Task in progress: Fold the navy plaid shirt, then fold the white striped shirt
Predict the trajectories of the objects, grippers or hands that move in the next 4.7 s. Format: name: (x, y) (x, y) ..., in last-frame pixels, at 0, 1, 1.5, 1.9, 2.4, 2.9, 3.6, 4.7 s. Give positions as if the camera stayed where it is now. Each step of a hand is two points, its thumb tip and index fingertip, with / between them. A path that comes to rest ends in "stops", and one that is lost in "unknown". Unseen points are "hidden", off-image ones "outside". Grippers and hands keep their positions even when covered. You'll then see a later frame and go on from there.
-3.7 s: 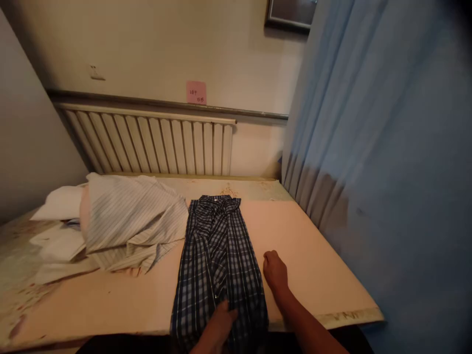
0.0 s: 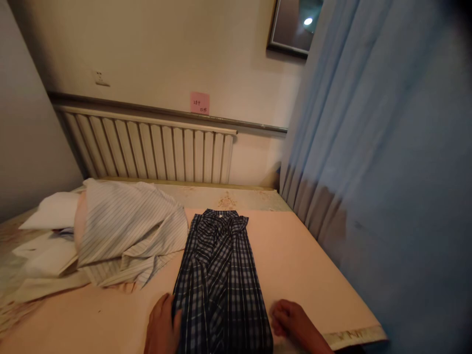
navy plaid shirt: (221, 290) (220, 274) (222, 275) (223, 274) (222, 272) (221, 273) (218, 273) (221, 293)
right hand: (274, 314)/(277, 320) (245, 215)/(248, 217) (245, 211)/(248, 210) (245, 213)/(246, 213) (237, 215)/(235, 215) (235, 217)/(233, 214) (214, 237)/(216, 226) (276, 336)/(271, 337)

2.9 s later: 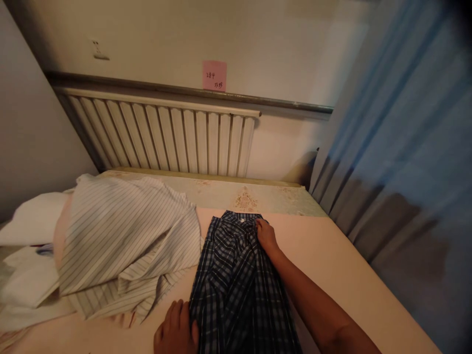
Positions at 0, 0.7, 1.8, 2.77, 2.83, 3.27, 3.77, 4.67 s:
navy plaid shirt: (240, 295) (236, 295) (243, 336) outside outside outside (242, 315) (240, 290)
left hand: (187, 322)/(186, 304) (188, 321)/(187, 304) outside/(183, 337) outside outside unknown
right hand: (258, 225)/(254, 219) (231, 251)/(234, 235) outside outside outside outside outside/(287, 348) outside/(278, 353)

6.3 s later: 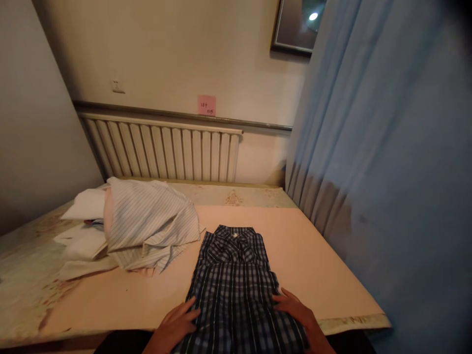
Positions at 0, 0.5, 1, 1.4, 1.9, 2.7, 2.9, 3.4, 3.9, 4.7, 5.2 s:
navy plaid shirt: (235, 290) (236, 258) (236, 259) (233, 273) (235, 275) stops
right hand: (287, 320)/(277, 307) (267, 241)/(265, 247) (269, 261)/(267, 253) (272, 274)/(270, 264) (244, 269)/(239, 256) unknown

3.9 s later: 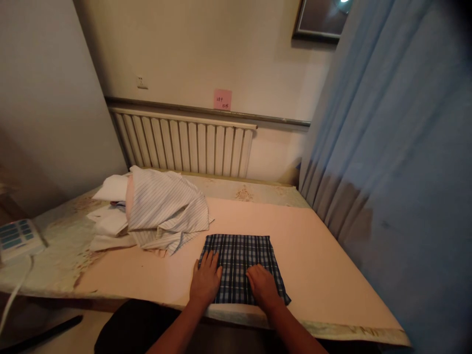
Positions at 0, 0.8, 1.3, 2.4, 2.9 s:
left hand: (219, 267)/(218, 253) (219, 267)/(218, 253) (224, 259)/(222, 247) (229, 253)/(228, 240) (217, 266)/(216, 253)
right hand: (250, 271)/(249, 279) (253, 270)/(249, 269) (261, 266)/(254, 261) (256, 267)/(250, 256) (257, 268)/(251, 259)

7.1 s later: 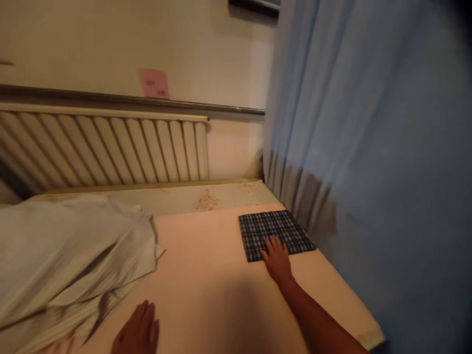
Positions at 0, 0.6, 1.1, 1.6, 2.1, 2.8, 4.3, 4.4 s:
white striped shirt: (77, 261) (77, 261) (77, 261) (80, 268) (116, 282) (166, 302) (190, 328) (186, 331)
left hand: (155, 325)/(153, 307) (147, 336)/(152, 313) (35, 340)/(20, 325) outside unknown
right hand: (263, 251)/(266, 240) (217, 307)/(217, 291) (213, 309)/(213, 295) (215, 306)/(214, 293) (216, 302)/(214, 292) (221, 301)/(215, 290) (226, 311)/(227, 288) (218, 338)/(221, 307)

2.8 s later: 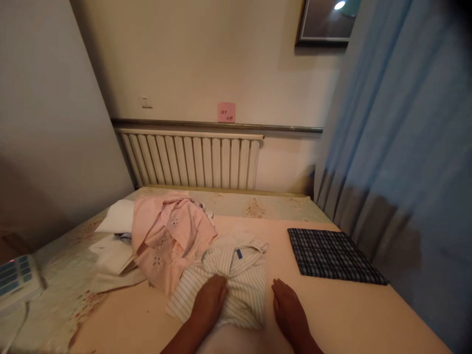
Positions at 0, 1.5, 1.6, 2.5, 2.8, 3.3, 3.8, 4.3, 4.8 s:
white striped shirt: (230, 282) (247, 312) (244, 313) (248, 314) (248, 318) (250, 319) (252, 318) (246, 296) (255, 287)
left hand: (224, 288)/(226, 286) (207, 321)/(209, 323) unknown
right hand: (278, 297)/(272, 286) (286, 306)/(285, 287) (282, 325)/(283, 300) outside/(307, 327) outside/(315, 329) outside (293, 345)/(285, 342) (300, 247)/(294, 247) (295, 267)/(292, 265)

